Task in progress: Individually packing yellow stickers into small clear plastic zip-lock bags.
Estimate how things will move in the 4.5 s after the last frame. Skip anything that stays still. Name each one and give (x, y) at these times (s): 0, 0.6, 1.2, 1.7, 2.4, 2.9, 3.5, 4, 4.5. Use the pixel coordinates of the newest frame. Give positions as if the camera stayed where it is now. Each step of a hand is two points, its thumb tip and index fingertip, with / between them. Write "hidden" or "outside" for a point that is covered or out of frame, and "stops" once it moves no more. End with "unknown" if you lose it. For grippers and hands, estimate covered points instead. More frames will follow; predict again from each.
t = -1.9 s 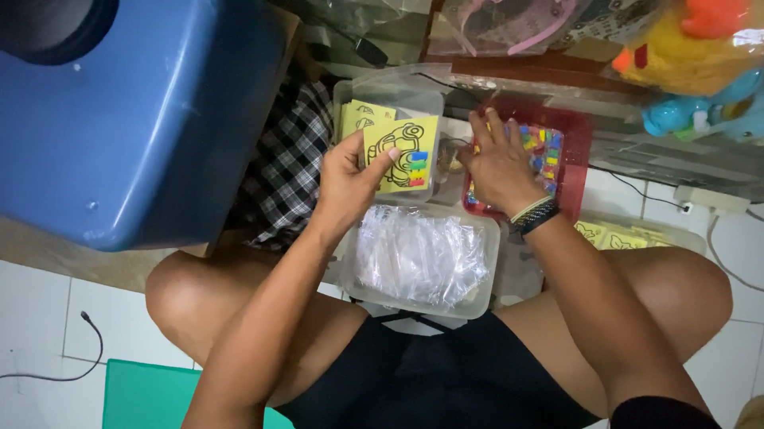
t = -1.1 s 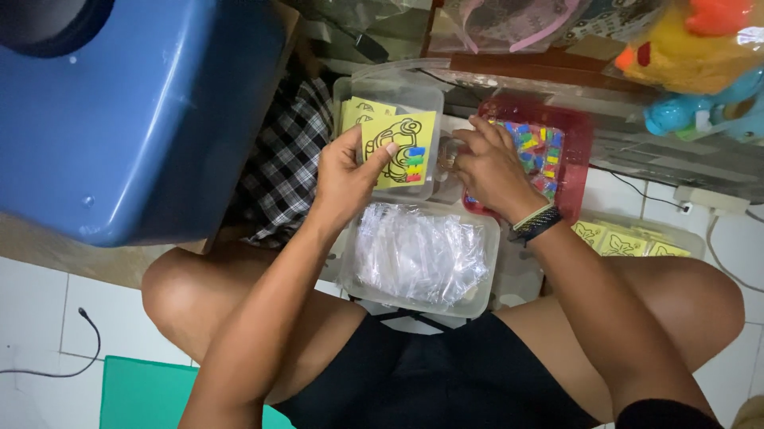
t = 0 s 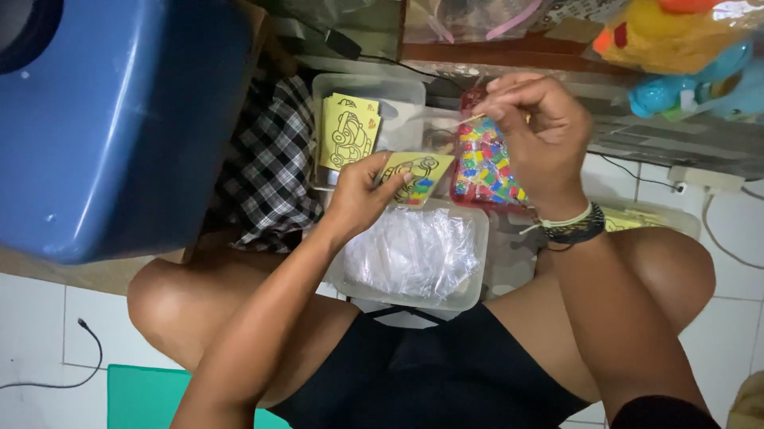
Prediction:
bagged yellow car sticker with colour strip: (414, 178) (419, 183) (412, 177) (421, 176) (417, 170) (410, 179) (415, 165) (414, 167) (570, 131)
thin wooden stick: (470, 119) (429, 163) hidden hidden hidden hidden hidden hidden hidden
left hand: (406, 178)/(407, 171) (412, 184)/(416, 174) (408, 178)/(408, 162) (408, 178)/(408, 168) (398, 174)/(393, 155) (395, 163)/(400, 143) (392, 164)/(386, 161) (385, 159)/(381, 157) (395, 198)/(395, 188)
right hand: (489, 108)/(503, 107) (424, 150)/(431, 153) (442, 152)/(438, 150) (447, 135)/(445, 142) (451, 130)/(468, 87) (442, 148)/(464, 94) (430, 154)/(434, 147) (437, 151)/(443, 147) (547, 121)/(554, 119)

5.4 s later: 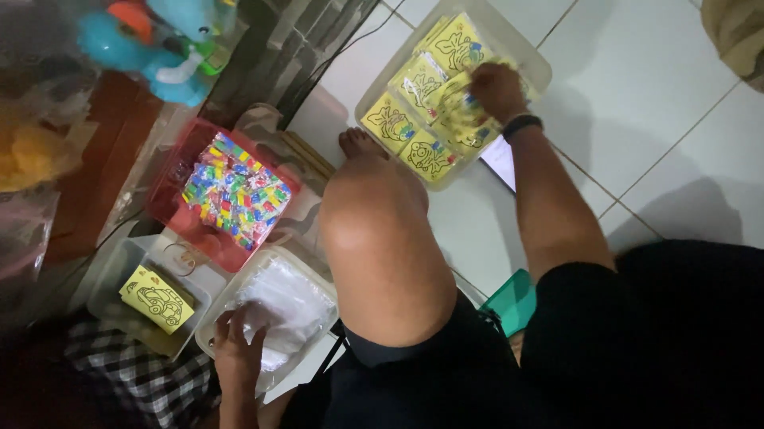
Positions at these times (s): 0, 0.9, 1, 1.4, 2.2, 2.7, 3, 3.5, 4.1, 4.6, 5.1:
bagged yellow car sticker with colour strip: (468, 107) (458, 67) (458, 67) hidden hidden hidden hidden hidden hidden hidden hidden
small clear plastic bag: hidden hidden hidden (207, 374) (169, 368) (146, 342) (159, 359) (136, 367) (139, 372) (163, 356) (158, 370)
left hand: (264, 333)/(248, 305) (258, 349)/(256, 341) (260, 357)/(259, 353) (196, 381)/(201, 377) (174, 397)/(161, 377) (278, 360)/(263, 330) (169, 390)/(139, 373) (131, 407)/(92, 404) (138, 407)/(72, 408) (186, 372)/(155, 357) (133, 409)/(120, 412)
right hand: (476, 84)/(472, 82) (396, 134)/(404, 130) (366, 129)/(367, 120) (116, 349)/(93, 334) (151, 340)/(144, 328) (126, 312)/(127, 301) (138, 329)/(134, 321) (127, 319)/(110, 301) (127, 326)/(101, 308) (125, 337)/(90, 325) (174, 324)/(137, 318)

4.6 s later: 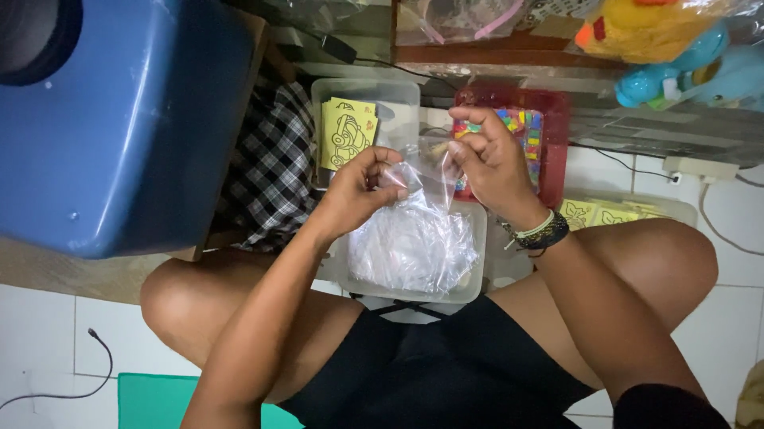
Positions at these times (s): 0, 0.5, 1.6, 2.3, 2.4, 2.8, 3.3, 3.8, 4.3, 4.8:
yellow car sticker card: (350, 133) (350, 133) (350, 133) (350, 133) (350, 133) (350, 133) (342, 141) (378, 138) (486, 101) (451, 118)
small clear plastic bag: (425, 175) (421, 179) (418, 162) (423, 180) (408, 158) (318, 84) (308, 81) (316, 76) (414, 159) (425, 173)
left hand: (403, 196)/(399, 161) (402, 180)/(401, 171) (401, 178)/(396, 166) (407, 189)/(408, 171) (394, 175)/(394, 160) (329, 125)/(319, 109) (315, 126)/(308, 111) (323, 125)/(316, 108) (403, 176)/(401, 159) (414, 184)/(415, 166)
right hand: (453, 144)/(454, 111) (450, 171)/(438, 136) (437, 153)/(445, 124) (437, 164)/(436, 161) (451, 148)/(447, 134) (435, 150)/(428, 139) (350, 130)/(353, 122) (399, 125)/(398, 120) (533, 95)/(544, 98) (486, 109)/(487, 108)

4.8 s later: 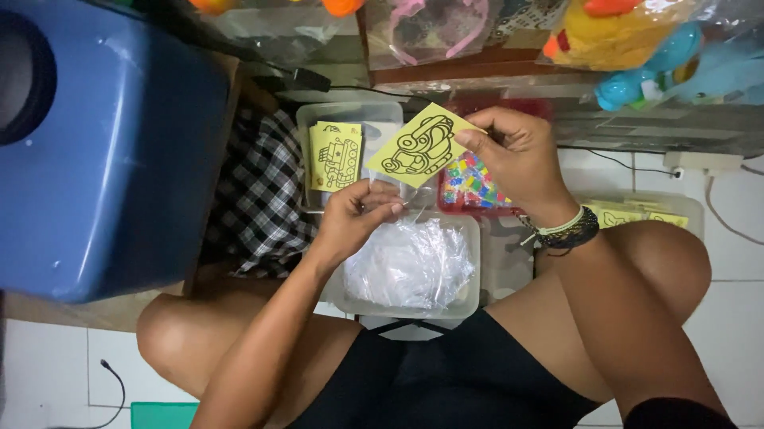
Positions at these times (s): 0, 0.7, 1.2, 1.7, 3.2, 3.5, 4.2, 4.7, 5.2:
yellow car sticker card: (424, 145) (406, 167) (390, 206) (377, 229) (364, 202) (369, 199) (378, 206) (355, 223) (338, 214)
small clear plastic bag: (408, 197) (405, 205) (399, 207) (389, 222) (377, 190) (381, 190) (391, 198) (385, 201) (371, 194)
strip of multicoloured sand packets: hidden hidden hidden hidden hidden (484, 137) (404, 185) (385, 192) (385, 191)
left hand: (398, 208)/(398, 190) (399, 205)/(401, 193) (401, 208)/(399, 201) (396, 209)/(397, 190) (378, 191)/(375, 175) (383, 195)/(381, 179) (389, 207)/(392, 185) (384, 209)/(385, 188) (376, 201)/(375, 175)
right hand: (456, 135)/(457, 134) (442, 145)/(439, 138) (412, 186)/(406, 178) (415, 198)/(416, 196) (513, 164)/(513, 142) (495, 140)/(494, 125) (410, 176)/(405, 172) (391, 185)/(390, 170) (390, 181)/(387, 153)

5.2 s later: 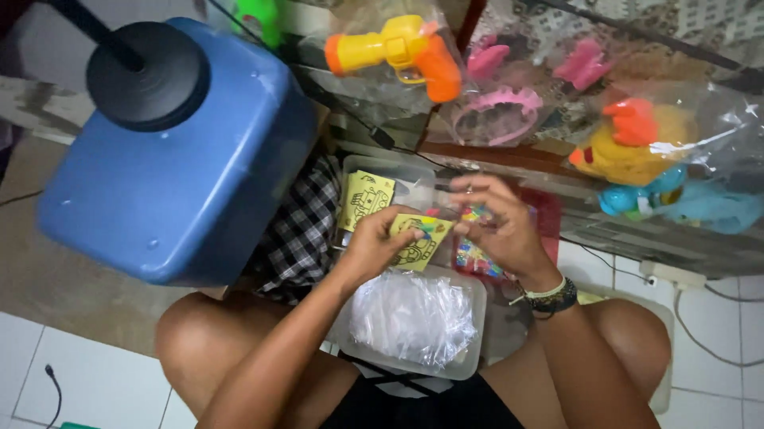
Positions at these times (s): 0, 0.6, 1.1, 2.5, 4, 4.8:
yellow car sticker card: (419, 241) (426, 226) (401, 206) (404, 210) (410, 216) (429, 239)
small clear plastic bag: (421, 234) (429, 218) (404, 196) (408, 201) (413, 208) (433, 231)
strip of multicoloured sand packets: (430, 234) (434, 240) (416, 218) (420, 224) (423, 229) (438, 250)
left hand: (420, 240)/(423, 218) (417, 231)/(418, 218) (399, 211)/(393, 208) (402, 214)/(399, 210) (406, 219)/(403, 216) (423, 241)/(422, 235)
right hand: (448, 225)/(447, 202) (470, 201)/(472, 197) (452, 233)/(450, 232) (453, 233)/(455, 237) (458, 209)/(460, 207) (478, 190)/(481, 190)

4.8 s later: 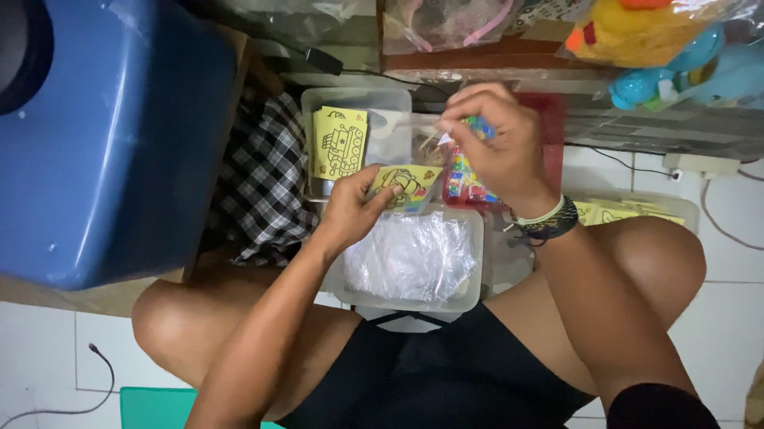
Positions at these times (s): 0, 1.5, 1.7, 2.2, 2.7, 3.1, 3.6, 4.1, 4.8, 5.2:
yellow car sticker card: (403, 188) (410, 183) (403, 189) (393, 178) (397, 170) (393, 165) (438, 117) (656, 198) (578, 246) (593, 241)
small clear plastic bag: (407, 178) (410, 173) (403, 177) (394, 178) (397, 170) (393, 165) (438, 117) (656, 198) (578, 246) (593, 241)
strip of multicoloured sand packets: (415, 199) (429, 197) (421, 202) (412, 189) (419, 184) (421, 179) (490, 140) (676, 227) (618, 246) (597, 253)
left hand: (397, 192)/(395, 184) (392, 182)/(372, 123) (387, 175)/(388, 148) (370, 167)/(373, 151) (369, 165)/(368, 165) (364, 160)/(362, 159) (371, 205)/(370, 200) (376, 247)/(390, 215) (363, 235)/(375, 213) (371, 228)/(374, 217)
right hand: (444, 122)/(447, 121) (432, 136)/(429, 151) (429, 142)/(426, 137) (420, 158)/(420, 151) (421, 152)/(422, 141) (415, 158)/(421, 154) (491, 123)/(499, 116) (683, 215)/(687, 222) (600, 258)/(605, 251) (550, 260)/(547, 258)

